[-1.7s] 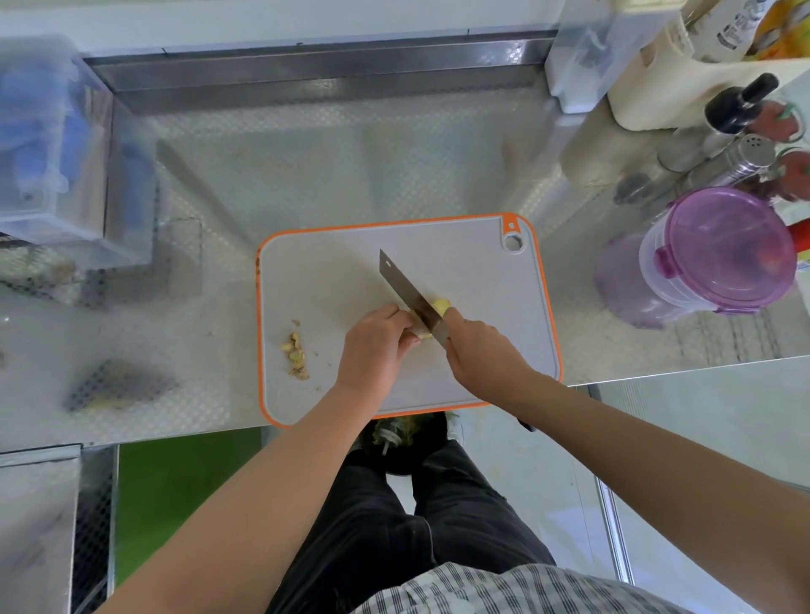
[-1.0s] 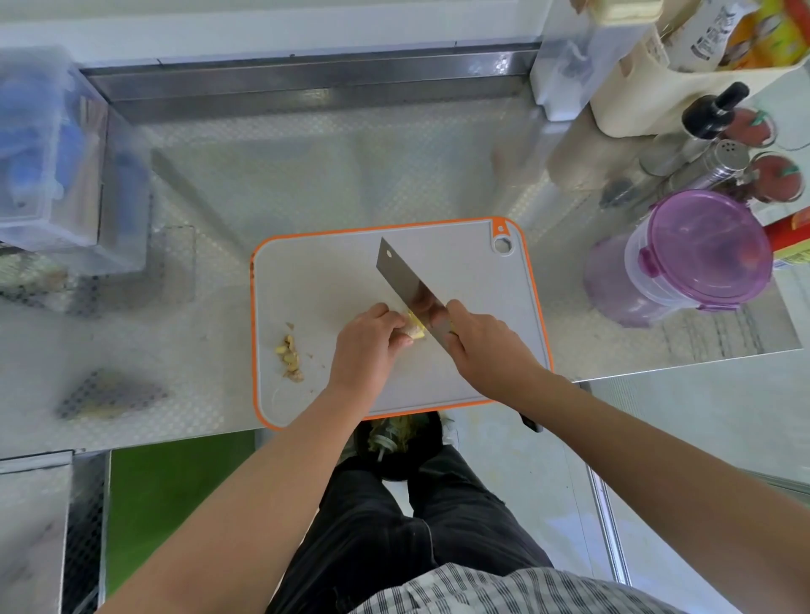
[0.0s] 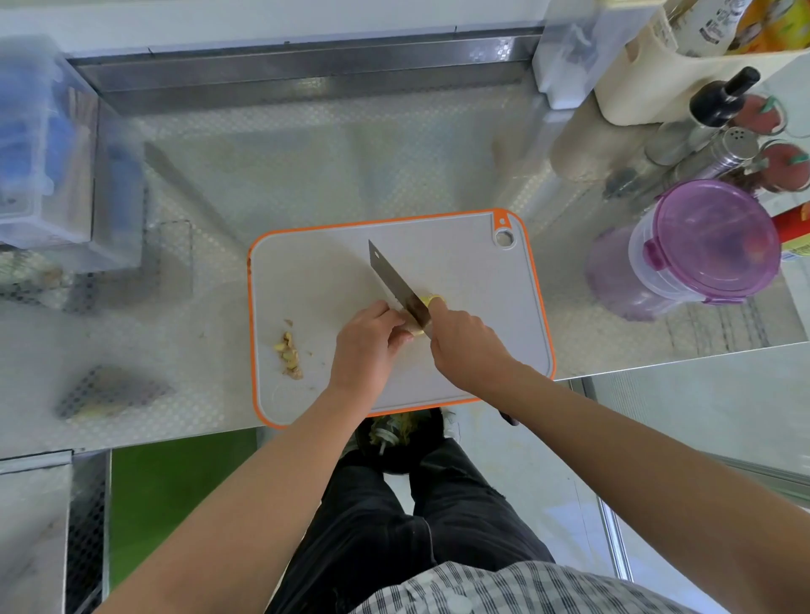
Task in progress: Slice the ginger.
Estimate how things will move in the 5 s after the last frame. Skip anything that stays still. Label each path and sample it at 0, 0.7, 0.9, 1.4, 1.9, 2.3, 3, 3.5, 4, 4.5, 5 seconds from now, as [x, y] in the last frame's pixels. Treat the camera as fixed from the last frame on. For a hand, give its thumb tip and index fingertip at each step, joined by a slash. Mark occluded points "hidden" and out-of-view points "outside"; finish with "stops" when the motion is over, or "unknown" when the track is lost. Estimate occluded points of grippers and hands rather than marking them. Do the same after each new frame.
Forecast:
right hand: [446, 330]/[438, 318] [455, 332]/[455, 325] [454, 338]/[449, 321] [441, 329]/[434, 315] [442, 320]/[448, 318] [447, 338]/[441, 320] [453, 343]/[451, 334] [454, 344]/[445, 330] [456, 346]/[445, 330] [431, 324]/[436, 314] [444, 329]/[445, 318]

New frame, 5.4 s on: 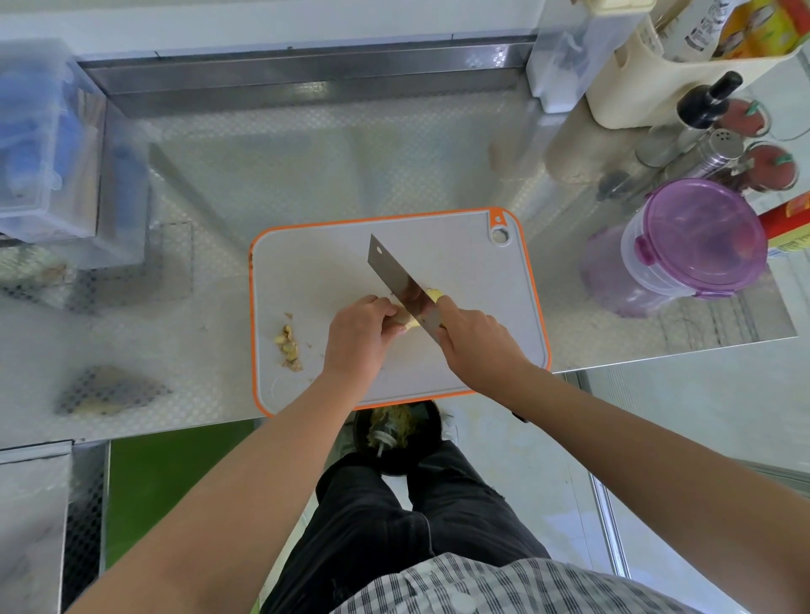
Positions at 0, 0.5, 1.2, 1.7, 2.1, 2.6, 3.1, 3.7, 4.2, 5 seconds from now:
steel kitchen knife with black handle: [408, 289] [402, 290] [401, 269] [405, 291] [403, 291] [405, 298] [398, 268] [413, 301] [408, 296] [395, 266]
right hand: [447, 326]/[443, 310] [442, 324]/[437, 310] [433, 303]/[441, 302] [445, 324]/[439, 307] [444, 329]/[436, 310] [450, 337]/[437, 323] [432, 307]/[439, 305] [452, 335]/[448, 322] [449, 331]/[445, 321] [424, 305]/[430, 304]

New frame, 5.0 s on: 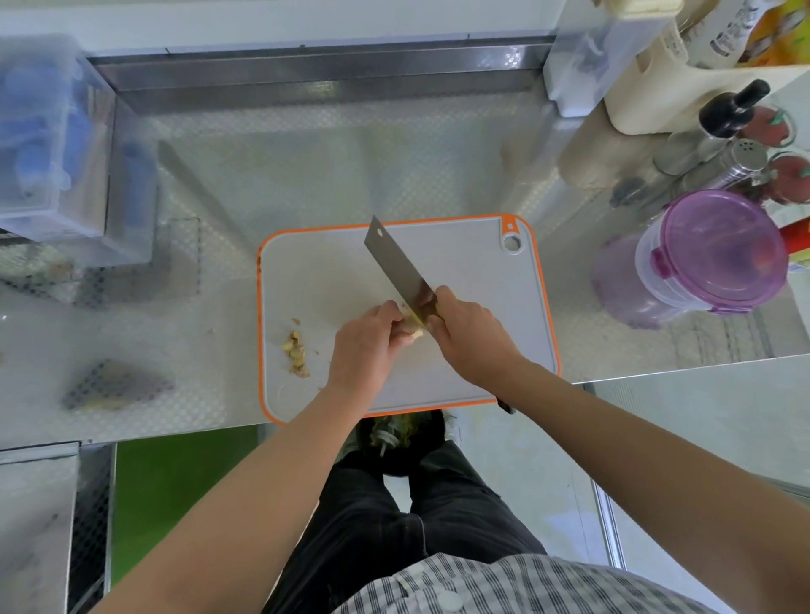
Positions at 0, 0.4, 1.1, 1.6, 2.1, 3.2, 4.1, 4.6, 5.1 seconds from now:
steel kitchen knife with black handle: [405, 275] [410, 298] [410, 277] [408, 298] [406, 301] [408, 283] [394, 288] [397, 284] [403, 296]
right hand: [433, 315]/[440, 314] [447, 334]/[446, 321] [437, 317]/[445, 316] [446, 336]/[443, 326] [453, 341]/[443, 328] [438, 323]/[447, 323] [431, 325]/[427, 318] [425, 315]/[432, 310] [442, 334]/[438, 325]

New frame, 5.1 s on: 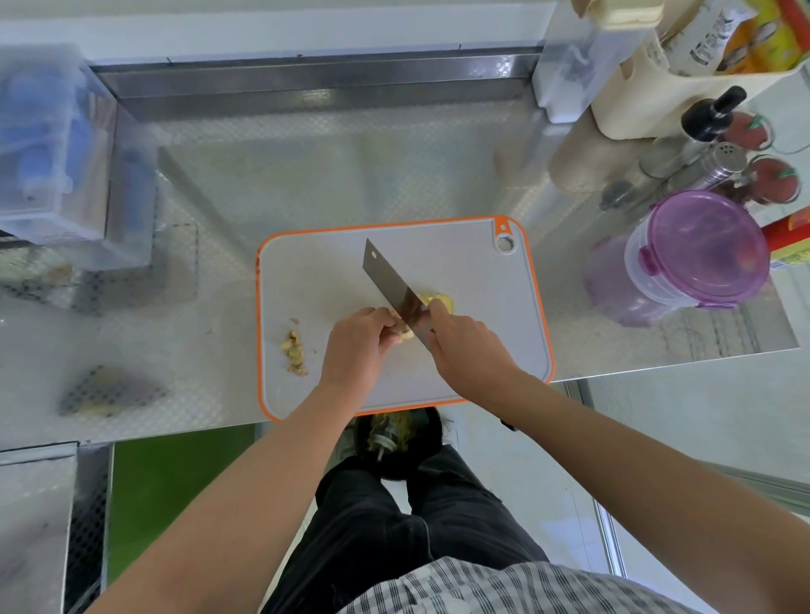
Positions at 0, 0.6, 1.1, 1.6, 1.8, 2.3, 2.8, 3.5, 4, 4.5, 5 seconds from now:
steel kitchen knife with black handle: [400, 294] [395, 291] [400, 279] [405, 299] [402, 297] [392, 289] [389, 296] [397, 296] [396, 299] [382, 289] [397, 299]
right hand: [438, 330]/[435, 321] [429, 326]/[427, 318] [422, 316]/[429, 310] [440, 336]/[437, 320] [436, 336]/[435, 325] [423, 329]/[422, 316] [430, 337]/[423, 319] [430, 330]/[434, 315] [438, 338]/[430, 329] [421, 329]/[417, 320] [434, 338]/[433, 322]

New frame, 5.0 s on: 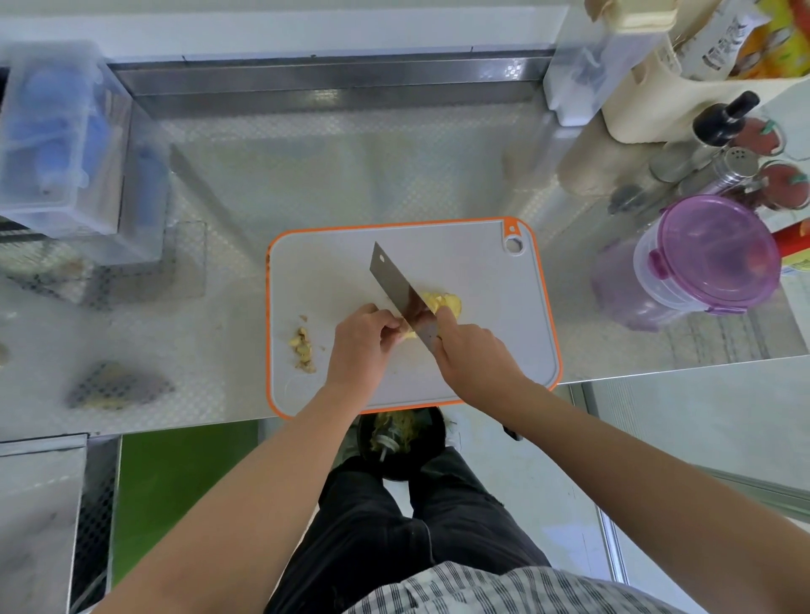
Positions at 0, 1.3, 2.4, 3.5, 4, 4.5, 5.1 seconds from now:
steel kitchen knife with black handle: [406, 297] [405, 303] [412, 297] [396, 307] [383, 301] [390, 291] [392, 299]
right hand: [443, 337]/[442, 321] [436, 340]/[439, 327] [439, 332]/[447, 326] [452, 347]/[437, 321] [448, 352]/[427, 322] [420, 323]/[425, 313] [442, 336]/[435, 321]

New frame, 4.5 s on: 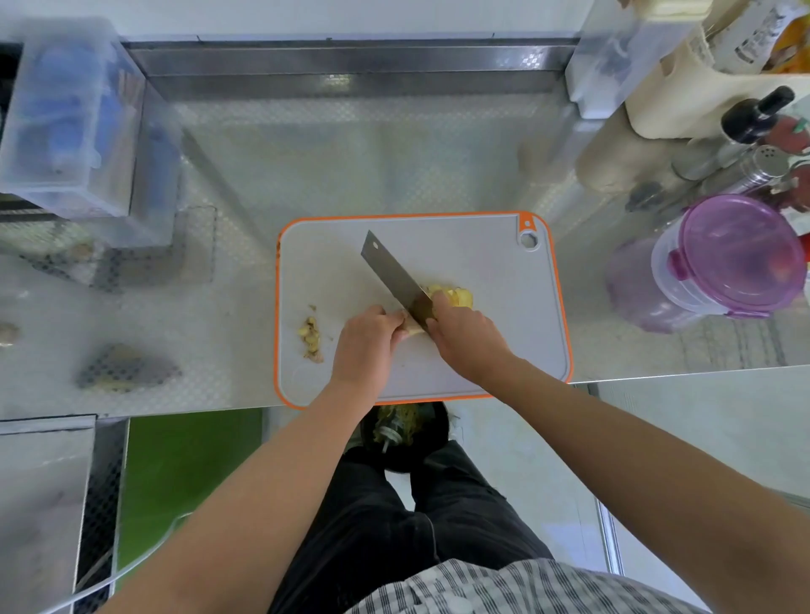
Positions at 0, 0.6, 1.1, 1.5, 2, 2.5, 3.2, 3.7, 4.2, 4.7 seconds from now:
steel kitchen knife with black handle: [401, 284] [403, 291] [392, 286] [401, 284] [401, 293] [385, 286] [401, 293] [399, 298] [404, 291] [405, 297]
right hand: [431, 317]/[436, 307] [452, 331]/[445, 315] [444, 327]/[429, 313] [430, 318]/[435, 310] [450, 332]/[443, 318] [434, 326]/[421, 310] [442, 332]/[439, 316] [454, 342]/[438, 320] [443, 332]/[440, 322] [451, 336]/[445, 322]

